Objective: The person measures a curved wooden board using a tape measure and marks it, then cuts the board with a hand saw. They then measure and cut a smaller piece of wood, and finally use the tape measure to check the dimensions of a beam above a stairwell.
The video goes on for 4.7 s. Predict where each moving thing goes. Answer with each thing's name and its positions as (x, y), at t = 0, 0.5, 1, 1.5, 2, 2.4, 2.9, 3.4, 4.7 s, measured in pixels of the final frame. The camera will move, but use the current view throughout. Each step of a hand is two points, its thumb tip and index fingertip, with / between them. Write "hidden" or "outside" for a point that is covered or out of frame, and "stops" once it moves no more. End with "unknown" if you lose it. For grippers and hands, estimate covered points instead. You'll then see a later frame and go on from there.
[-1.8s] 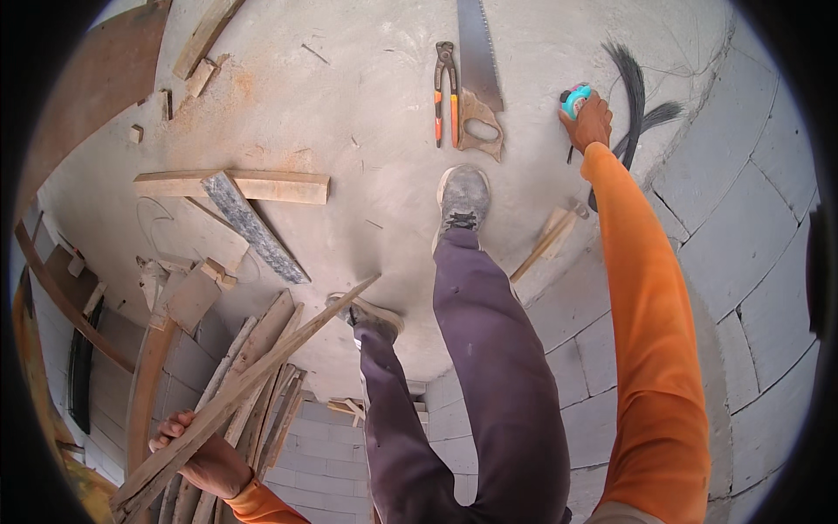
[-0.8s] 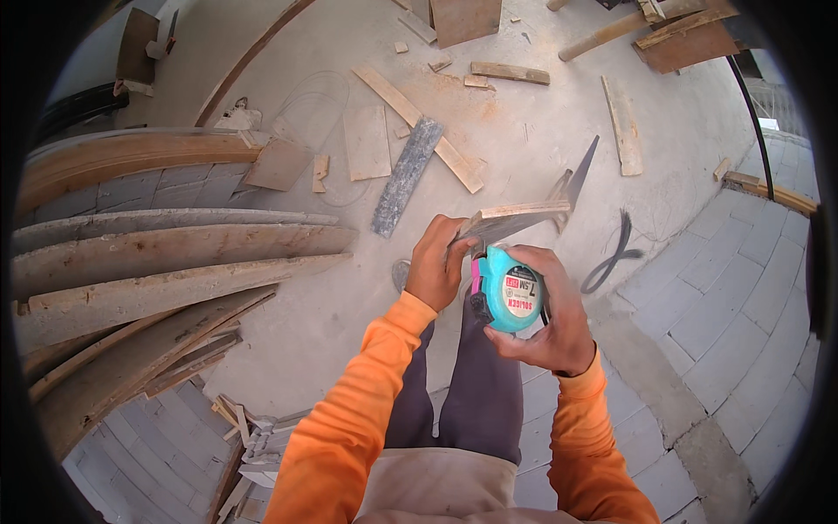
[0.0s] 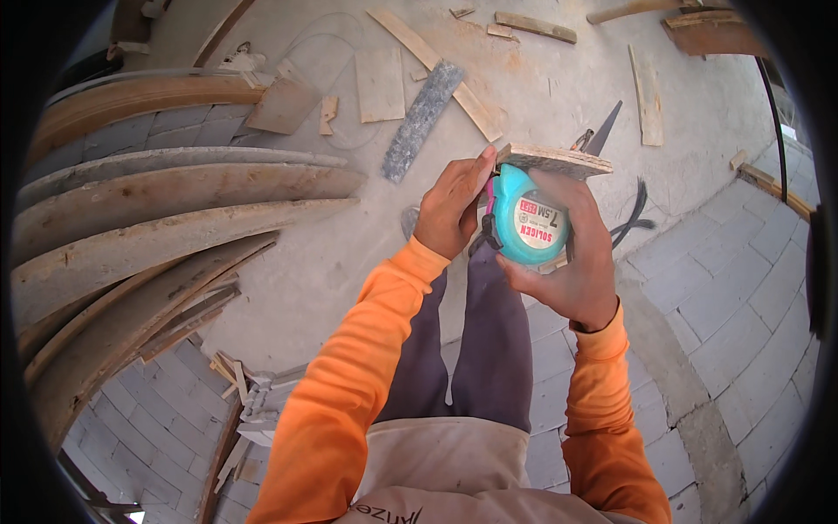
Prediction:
grey mottled plywood board: (553, 162) (458, 139) (447, 131) (458, 140) (493, 218) (409, 173) (385, 216) (367, 232) outside
turquoise and pink tape measure: (528, 216) (588, 168) (583, 141) (568, 167) (513, 271) (552, 269) (577, 218) (588, 179) hidden
left hand: (470, 194)/(491, 146) (413, 144)/(402, 97) (407, 133)/(382, 87) (421, 146)/(390, 100) (400, 208)/(459, 197) (365, 180)/(350, 187) (313, 226)/(292, 232) (285, 263)/(271, 265) outside
right hand: (512, 254)/(538, 175) (577, 208)/(589, 136) (575, 180)/(580, 107) (557, 206)/(568, 131) (490, 319)/(531, 222) (545, 299)/(556, 237) (567, 218)/(580, 219) (579, 200)/(591, 189) (267, 381)/(235, 357)

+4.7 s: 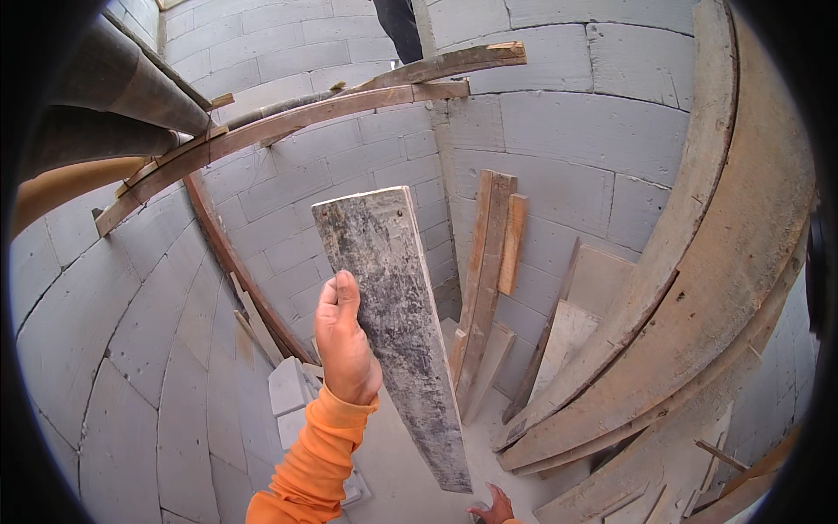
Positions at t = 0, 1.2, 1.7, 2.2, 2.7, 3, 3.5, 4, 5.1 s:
grey mottled plywood board: (399, 327) (350, 175) (434, 118) (386, 50) (380, 40) (365, 30) (347, 20) hidden hidden
left hand: (342, 276)/(356, 281) (318, 108)/(331, 98) (323, 295)/(333, 286) (318, 449)/(318, 453) (326, 456)/(325, 458) (331, 456)/(332, 460) (336, 464)/(336, 468) (324, 470)/(325, 472) (450, 495)/(446, 494)
right hand: (471, 509)/(493, 481) (453, 419)/(458, 419) (478, 233)/(467, 254) (434, 79)/(433, 103) (425, 63)/(422, 84) (404, 43)/(402, 60) (381, 28)/(377, 45) (334, 121)/(342, 118) outside

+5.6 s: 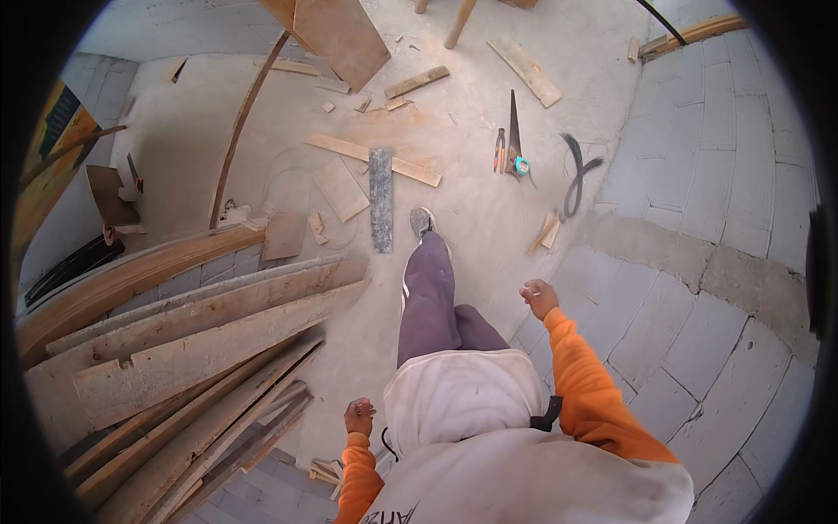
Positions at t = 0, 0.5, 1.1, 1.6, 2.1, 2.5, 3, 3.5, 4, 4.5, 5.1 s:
turquoise and pink tape measure: (520, 166) (520, 166) (518, 170) (469, 228) (407, 371) (364, 463) outside outside outside outside outside
left hand: (366, 400)/(366, 400) (395, 441)/(394, 441) (469, 422)/(470, 425) (498, 410)/(497, 409) (385, 439)/(375, 431) (333, 492)/(325, 484) outside/(338, 517) outside outside outside outside
right hand: (523, 289)/(525, 291) (529, 204)/(534, 205) (517, 186)/(523, 170) (467, 233)/(463, 228) (362, 453)/(379, 460) (321, 501)/(340, 506) (339, 519)/(341, 515) (336, 523)/(338, 516) outside outside outside

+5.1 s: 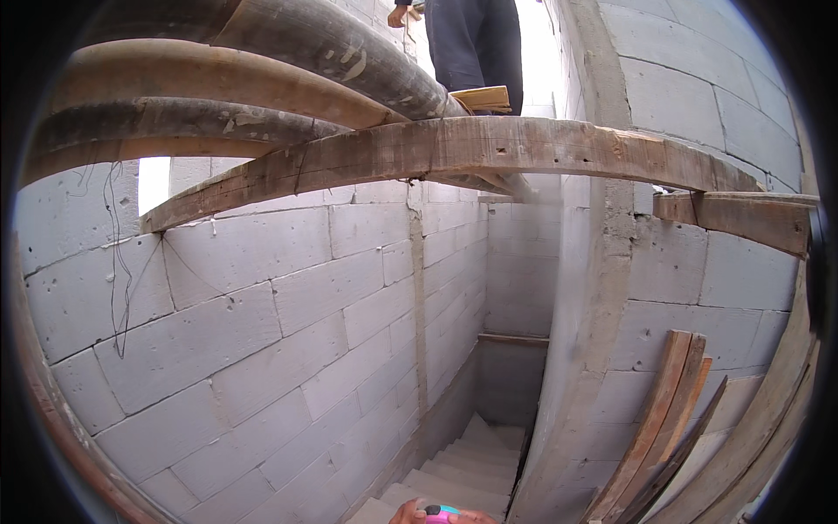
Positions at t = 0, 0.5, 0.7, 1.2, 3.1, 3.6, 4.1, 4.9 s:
turquoise and pink tape measure: (440, 514) (477, 265) (438, 221) (376, 193) hidden hidden hidden hidden
left hand: (425, 512)/(416, 499) outside/(356, 515) outside outside outside outside outside outside
right hand: (454, 509)/(441, 512) (506, 257)/(464, 267) (466, 212)/(428, 223) (391, 187)/(369, 192) unknown

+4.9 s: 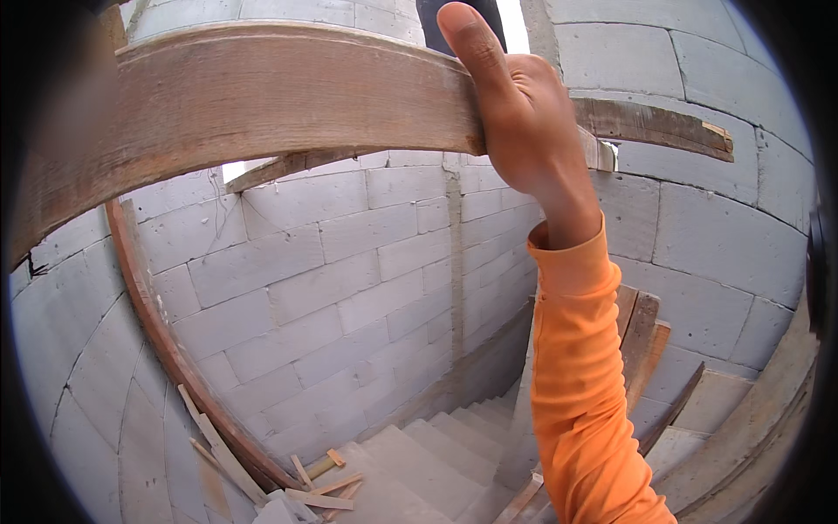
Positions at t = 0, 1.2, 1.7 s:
right hand: outside/(473, 128) (552, 48)/(517, 49) (572, 50)/(525, 50)

